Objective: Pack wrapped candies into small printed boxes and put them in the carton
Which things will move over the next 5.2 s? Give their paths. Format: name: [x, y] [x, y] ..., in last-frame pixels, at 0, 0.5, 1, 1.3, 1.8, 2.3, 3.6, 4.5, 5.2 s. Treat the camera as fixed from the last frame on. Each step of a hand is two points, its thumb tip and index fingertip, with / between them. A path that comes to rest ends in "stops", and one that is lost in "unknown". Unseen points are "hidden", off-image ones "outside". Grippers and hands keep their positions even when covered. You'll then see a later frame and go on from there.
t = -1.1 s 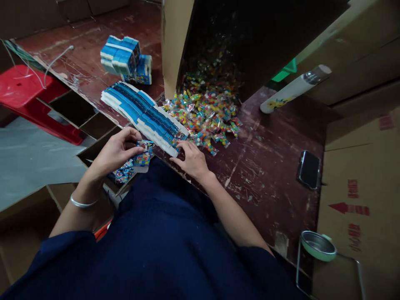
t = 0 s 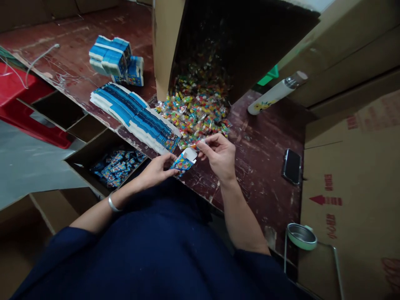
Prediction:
small blue printed box: [183, 163] [183, 161] [183, 167] [178, 164] [162, 162] hidden hidden hidden hidden
small blue printed box: hidden hidden hidden hidden [171, 142] [170, 144] [181, 163] [176, 169] [166, 191]
left hand: [180, 172]/[178, 164] [184, 169]/[179, 149] [186, 169]/[178, 155] [179, 167]/[172, 153] [159, 164]/[164, 154] [153, 150]/[151, 152] [181, 168]/[178, 148] [176, 170]/[176, 153] [167, 187]/[170, 173]
right hand: [196, 142]/[202, 145] [189, 153]/[184, 155] [186, 155]/[189, 155] [180, 155]/[185, 155] [172, 159]/[173, 154] [173, 154]/[172, 155] [185, 158]/[194, 152] [180, 156]/[185, 158] [204, 149]/[208, 149]

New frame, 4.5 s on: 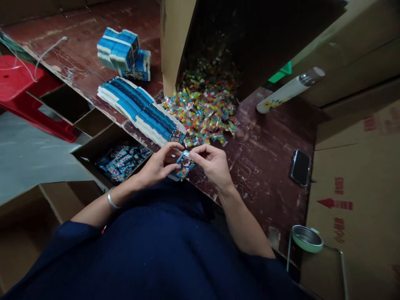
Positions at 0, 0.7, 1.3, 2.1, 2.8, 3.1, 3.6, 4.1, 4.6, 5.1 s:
small blue printed box: [183, 166] [171, 187] [181, 160] [186, 164] [181, 164] [174, 166] hidden hidden hidden hidden
small blue printed box: hidden [177, 139] [177, 139] [177, 139] [177, 139] [177, 139] [177, 140] [173, 151] [177, 159] [184, 160]
wrapped colorful candy: hidden [212, 149] [202, 153] hidden hidden hidden hidden hidden hidden hidden
left hand: [183, 167]/[183, 150] [173, 184]/[176, 170] [178, 165]/[177, 159] [189, 169]/[185, 155] [182, 167]/[179, 149] [175, 165]/[176, 154] [147, 146]/[147, 141] [173, 149]/[179, 145] [182, 160]/[184, 158] [184, 164]/[181, 144]
right hand: [188, 153]/[191, 155] [211, 147]/[214, 147] [206, 151]/[207, 145] [191, 160]/[192, 154] [183, 153]/[188, 154] [182, 152]/[183, 161] [174, 153]/[175, 149] [177, 171]/[175, 158] [184, 158]/[192, 152] [188, 155]/[192, 147]

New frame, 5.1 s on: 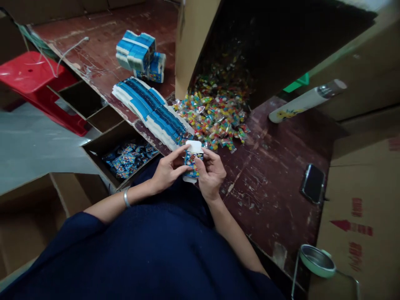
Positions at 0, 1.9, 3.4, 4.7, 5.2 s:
right hand: [197, 158]/[202, 151] [198, 150]/[193, 143] [201, 163]/[202, 163] [182, 155]/[183, 151] [192, 153]/[189, 156]

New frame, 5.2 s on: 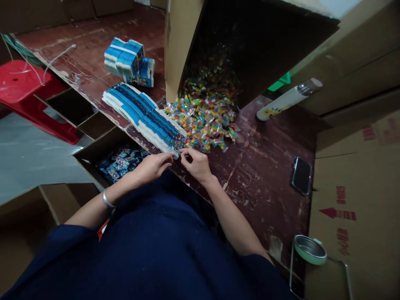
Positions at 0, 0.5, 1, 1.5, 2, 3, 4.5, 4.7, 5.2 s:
small blue printed box: [178, 146] [173, 154] [177, 166] [183, 163] [180, 170] [175, 175] [192, 167] [190, 174] [188, 170]
left hand: [170, 166]/[172, 167] [173, 148]/[177, 148] [183, 167]/[185, 166] [184, 165]/[174, 145] [183, 167]/[174, 153] [179, 171]/[179, 159] [193, 172]/[188, 156] [194, 174]/[184, 163] [187, 171]/[184, 156]
right hand: [184, 155]/[182, 158] [178, 176]/[175, 168] [186, 165]/[193, 161] [187, 159]/[191, 149] [187, 158]/[192, 157] [185, 160]/[186, 169] [199, 162]/[198, 160] [194, 163]/[195, 165] [191, 156]/[195, 160]

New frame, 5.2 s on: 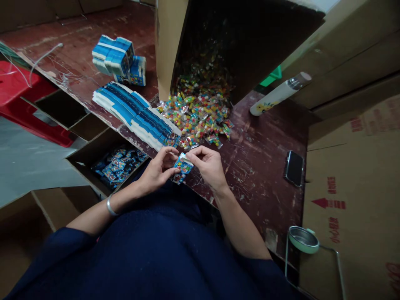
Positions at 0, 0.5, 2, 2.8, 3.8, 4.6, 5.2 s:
small blue printed box: [182, 167] [158, 162] hidden hidden hidden hidden hidden
small blue printed box: [173, 140] [173, 140] [175, 161] [184, 179] [186, 166] [181, 171] [173, 187]
left hand: [181, 169]/[177, 154] [157, 166]/[165, 160] [172, 168]/[185, 161] [183, 193]/[194, 176] [187, 173]/[183, 153] [181, 174]/[181, 157] [175, 184]/[174, 170]
right hand: [185, 154]/[188, 158] [177, 155]/[178, 151] [178, 177]/[177, 162] [189, 186]/[190, 180] [190, 161]/[192, 153] [185, 157]/[189, 160] [194, 146]/[199, 145]

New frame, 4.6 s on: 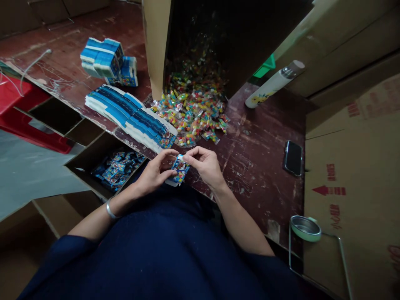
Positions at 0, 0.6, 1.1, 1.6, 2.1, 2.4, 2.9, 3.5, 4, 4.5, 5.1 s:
small blue printed box: [179, 170] [172, 187] [168, 158] [177, 160] [179, 167] [178, 165] [175, 165] hidden hidden hidden hidden
small blue printed box: [168, 139] [168, 139] [168, 139] [168, 139] [168, 139] [168, 139] [168, 139] [170, 143] [161, 156] [167, 162] [178, 163]
wrapped colorful candy: hidden [197, 145] [188, 145] hidden hidden hidden hidden hidden hidden hidden hidden
left hand: [178, 173]/[178, 155] [173, 183]/[171, 169] [165, 165]/[165, 159] [178, 167]/[175, 149] [182, 169]/[174, 153] [179, 169]/[174, 150] [177, 169]/[176, 150] [132, 151]/[132, 144] [160, 148]/[165, 149] [167, 162]/[176, 156] [178, 160]/[181, 158]
right hand: [181, 156]/[186, 158] [191, 144]/[196, 143] [196, 147]/[193, 145] [182, 153]/[184, 155] [183, 155]/[187, 153] [178, 155]/[184, 155] [176, 150]/[181, 157] [164, 155]/[166, 149] [168, 176]/[164, 173] [170, 169]/[171, 151] [182, 161]/[189, 160]

